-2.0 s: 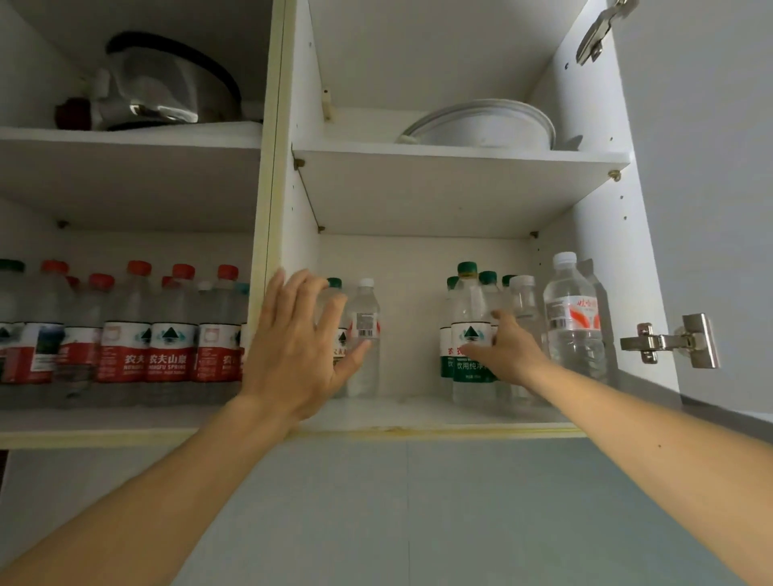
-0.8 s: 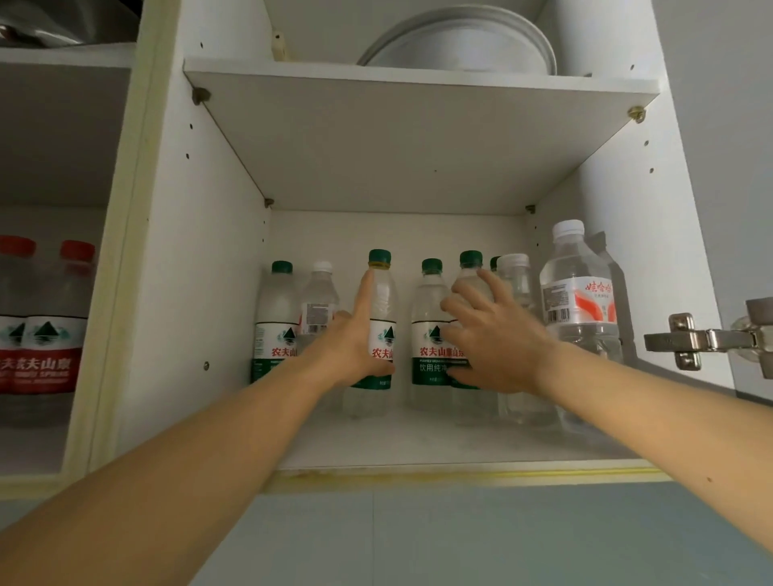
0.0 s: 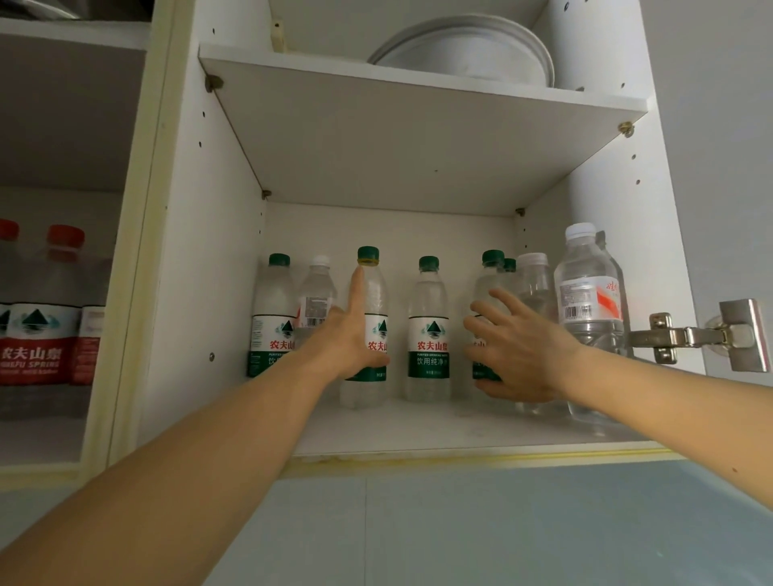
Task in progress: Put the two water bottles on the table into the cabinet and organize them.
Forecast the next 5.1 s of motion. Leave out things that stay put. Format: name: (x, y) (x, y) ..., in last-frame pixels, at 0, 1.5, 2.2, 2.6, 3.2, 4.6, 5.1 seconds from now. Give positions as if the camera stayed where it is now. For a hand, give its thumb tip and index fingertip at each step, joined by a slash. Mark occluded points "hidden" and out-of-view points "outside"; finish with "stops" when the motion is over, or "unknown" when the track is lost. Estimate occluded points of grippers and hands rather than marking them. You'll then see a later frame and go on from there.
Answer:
green-label water bottle: (428, 330) (409, 331) (402, 332) (396, 331) stops
green-label water bottle: (493, 329) (492, 325) (492, 325) (492, 325) (492, 325) (474, 330) (437, 330)
left hand: (390, 362)/(358, 264) (377, 364)/(383, 273) (366, 365)/(372, 279) (361, 363)/(370, 280) (363, 356)/(370, 279) (410, 338)/(408, 274) (391, 359)/(407, 297)
right hand: (475, 379)/(485, 350) (396, 333)/(419, 309) (396, 364)/(410, 325) (390, 363)/(403, 328) (389, 347)/(409, 318) (457, 255)/(468, 257) (431, 265)/(436, 266)

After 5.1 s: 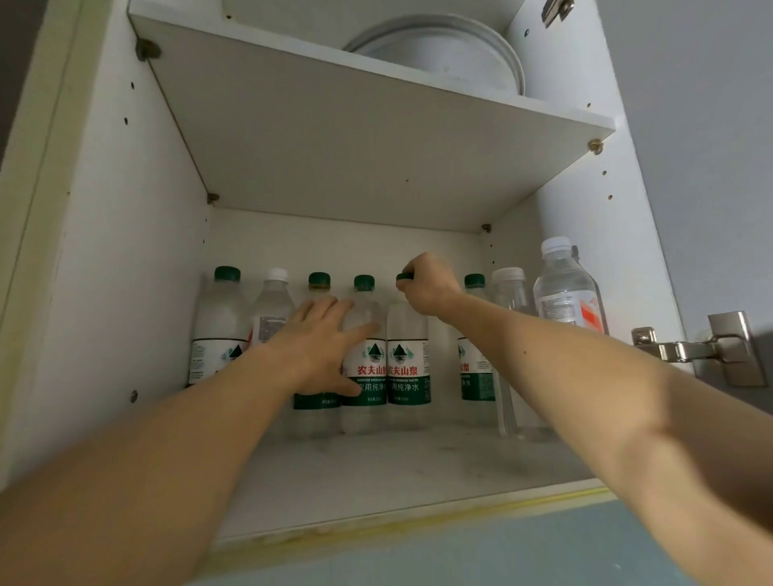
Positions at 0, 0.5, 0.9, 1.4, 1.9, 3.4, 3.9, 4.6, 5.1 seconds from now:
clear square bottle with wide white cap: (517, 350) (517, 350) (517, 350) (517, 350) (517, 350) (341, 359) (327, 361) stops
white-capped bottle with red-and-white label: (568, 317) (568, 317) (568, 317) (568, 317) (583, 326) (593, 327) (593, 326) (555, 339) (484, 352)
left hand: (361, 386)/(376, 315) (358, 387)/(375, 313) (361, 384)/(373, 311) (392, 360)/(391, 281) (461, 362)/(453, 309) (379, 334)/(331, 293) (380, 347)/(330, 261) (367, 343)/(331, 253) (366, 339)/(330, 250)
right hand: (401, 280)/(405, 282) (403, 376)/(416, 326) (389, 375)/(412, 334) (492, 331)/(492, 284) (550, 375)/(582, 299) (557, 380)/(586, 304) (561, 379)/(584, 304) (512, 363)/(555, 294) (467, 360)/(473, 334)

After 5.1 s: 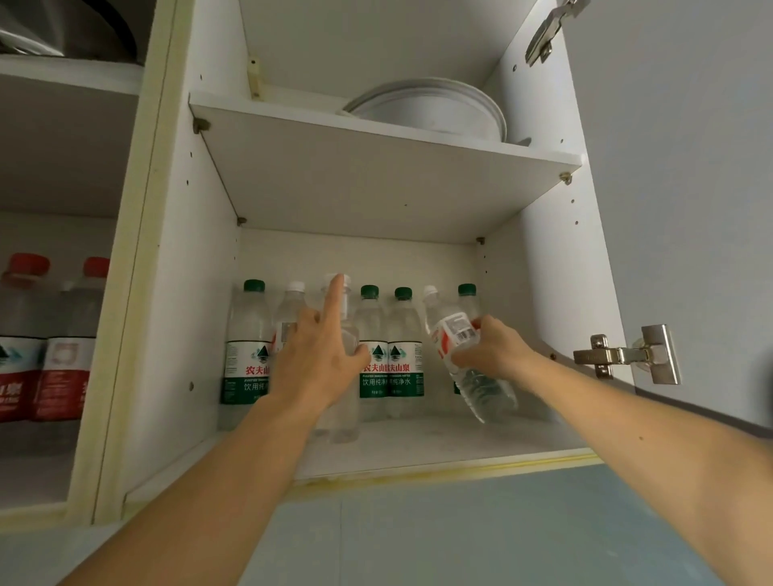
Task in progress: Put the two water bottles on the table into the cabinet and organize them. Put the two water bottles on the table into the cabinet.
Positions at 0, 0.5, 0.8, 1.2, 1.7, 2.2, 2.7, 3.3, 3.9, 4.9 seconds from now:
green-label water bottle: (470, 317) (470, 317) (470, 317) (470, 317) (470, 317) (470, 317) (470, 352) stops
white-capped bottle with red-and-white label: (465, 354) (456, 353) (459, 351) (442, 349) stops
left hand: (368, 343)/(338, 271) (368, 342)/(340, 269) (369, 342)/(338, 270) (369, 341)/(337, 269) (369, 342)/(336, 269) (369, 340)/(337, 269) (369, 340)/(336, 270) (370, 344)/(340, 271) (339, 349)/(321, 318) unknown
right hand: (455, 360)/(462, 337) (444, 363)/(448, 346) (444, 368)/(449, 354) (431, 366)/(440, 352) (432, 368)/(445, 359) (428, 369)/(450, 347) (478, 379)/(478, 367) (456, 348)/(464, 356) (410, 449)/(407, 446) unknown

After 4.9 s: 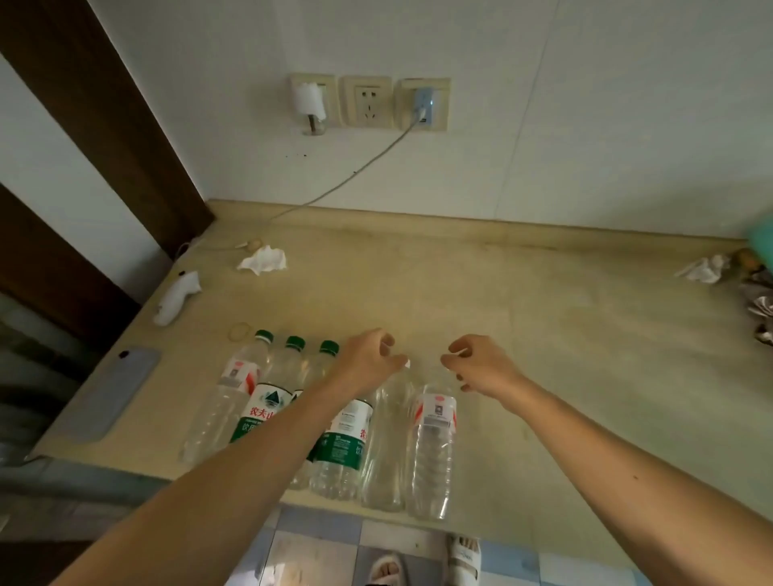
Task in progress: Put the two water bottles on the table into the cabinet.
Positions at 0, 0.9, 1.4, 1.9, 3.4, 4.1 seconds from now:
clear unlabelled bottle with white cap: (388, 445) (415, 366) (433, 349) (425, 347) outside hidden
white-capped bottle with red-and-white label: (432, 445) (466, 361) (487, 338) (483, 339) hidden hidden
left hand: (408, 355)/(394, 342) (429, 301)/(433, 281) (444, 329)/(448, 294) (451, 378)/(418, 319) outside unknown
right hand: (443, 357)/(448, 351) (465, 307)/(463, 287) (486, 318)/(486, 289) (471, 373)/(492, 318) outside unknown

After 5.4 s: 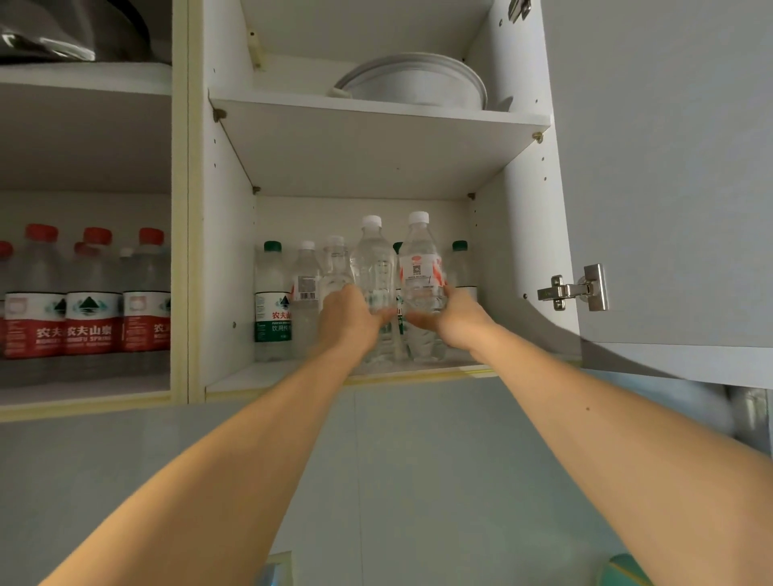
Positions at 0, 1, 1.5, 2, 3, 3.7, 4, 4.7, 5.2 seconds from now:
left hand: (395, 306)/(370, 308) outside outside outside outside outside outside outside outside
right hand: (403, 310)/(412, 296) outside outside outside outside outside outside outside outside

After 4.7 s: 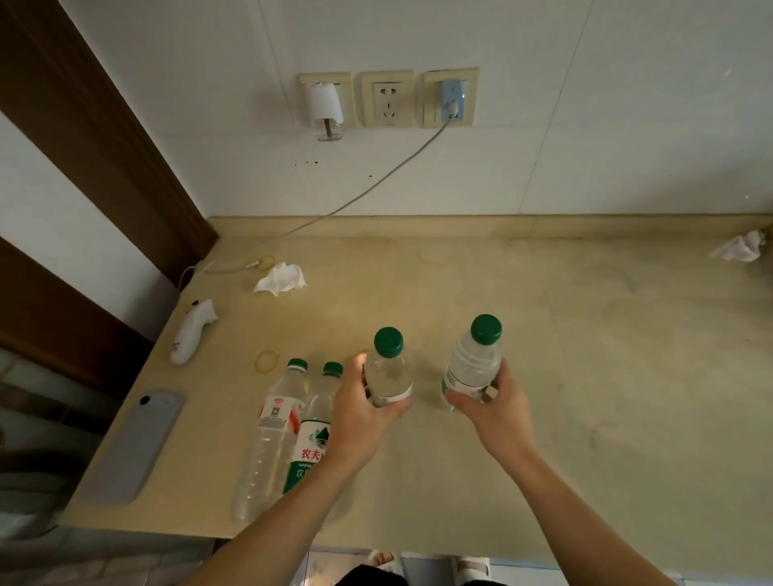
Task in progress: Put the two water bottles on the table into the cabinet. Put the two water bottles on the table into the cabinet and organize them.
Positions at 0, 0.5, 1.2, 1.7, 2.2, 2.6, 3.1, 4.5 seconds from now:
green-label water bottle: (388, 369) (540, 168) hidden hidden hidden hidden hidden hidden
green-label water bottle: (472, 362) (723, 193) hidden hidden hidden hidden hidden hidden
left hand: (417, 400)/(383, 358) (556, 244)/(514, 160) unknown
right hand: (446, 393)/(469, 356) (591, 256)/(654, 215) unknown

